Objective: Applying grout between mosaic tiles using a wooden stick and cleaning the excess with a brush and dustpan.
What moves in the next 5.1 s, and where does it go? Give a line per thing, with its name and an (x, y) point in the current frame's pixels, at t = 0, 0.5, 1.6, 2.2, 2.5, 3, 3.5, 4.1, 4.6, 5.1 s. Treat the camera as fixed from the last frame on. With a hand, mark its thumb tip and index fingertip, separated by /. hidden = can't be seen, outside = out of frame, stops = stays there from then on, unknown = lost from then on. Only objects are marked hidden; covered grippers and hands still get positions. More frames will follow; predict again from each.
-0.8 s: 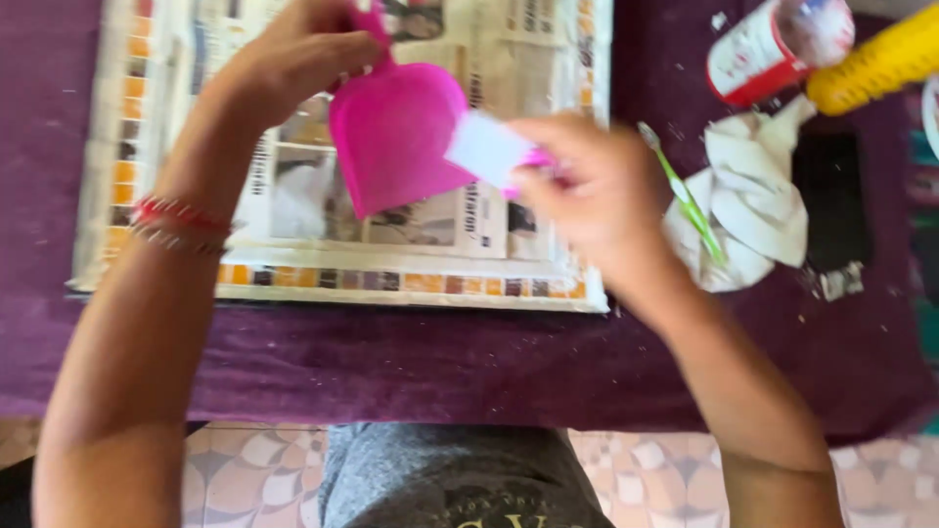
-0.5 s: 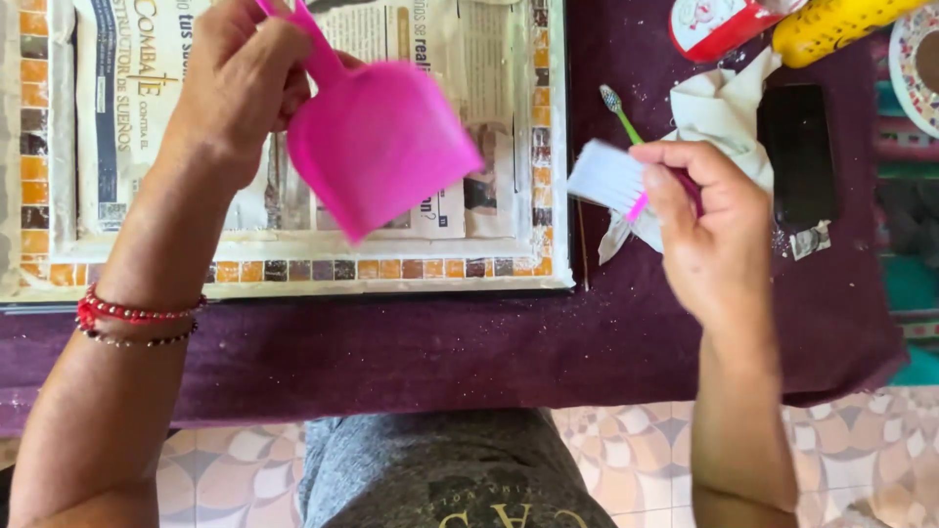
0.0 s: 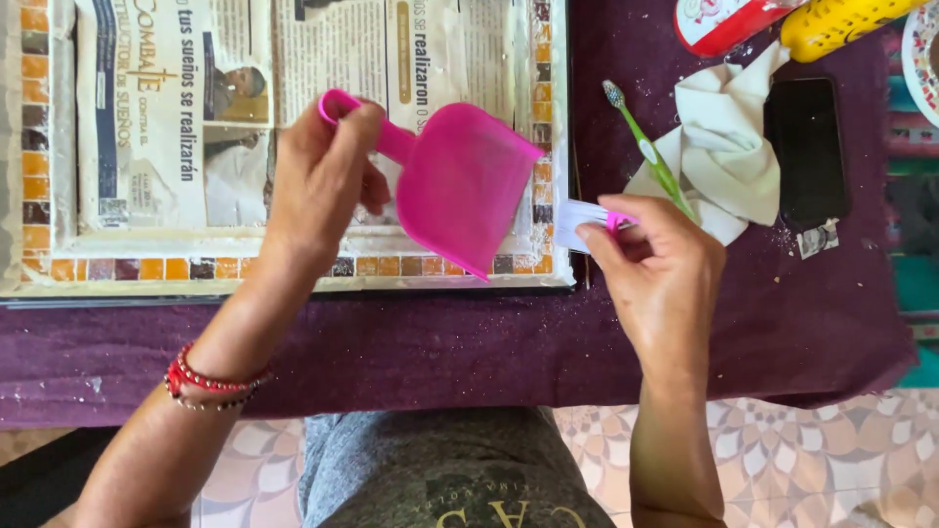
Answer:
pink plastic dustpan: (455, 183) (469, 207) (476, 209) (475, 209) (472, 209) (472, 208) (472, 209) (472, 208) (453, 189) (457, 192)
small pink brush with white bristles: (602, 224) (589, 214) (537, 230) (566, 206) (574, 187) (551, 221) (540, 250) (584, 216) (658, 194) (658, 194)
thin wooden stick: (585, 267) (585, 267) (585, 267) (585, 267) (585, 267) (585, 267) (585, 267) (585, 267) (585, 267) (623, 116)
left hand: (371, 116)/(383, 135) (432, 197)/(409, 185) (421, 198)/(414, 191) (420, 198)/(413, 191) (421, 197)/(412, 191) (423, 195)/(413, 190) (423, 197)/(413, 190) (427, 193)/(410, 185) (384, 166)/(308, 108) (389, 193)/(396, 163)
right hand: (585, 226)/(602, 202) (573, 224)/(596, 189) (537, 225)/(533, 206) (551, 212)/(541, 192) (563, 188)/(554, 173) (538, 218)/(531, 203) (536, 251)/(520, 236) (572, 217)/(587, 185) (624, 233)/(620, 231) (633, 227)/(636, 209)

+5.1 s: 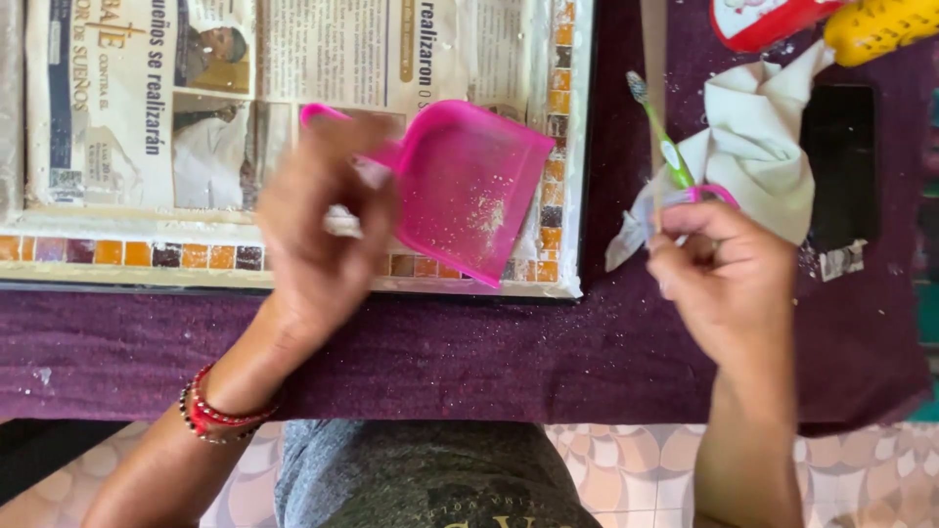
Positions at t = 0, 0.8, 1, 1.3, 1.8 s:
thin wooden stick: (654, 110) (733, 279) (724, 288) (718, 296) (713, 299)
left hand: (377, 182)/(387, 149) (522, 318)/(539, 295) stops
right hand: (650, 235)/(655, 216) (598, 271)/(626, 274) (599, 269)/(631, 274) (596, 267)/(628, 278) (593, 268)/(623, 280)

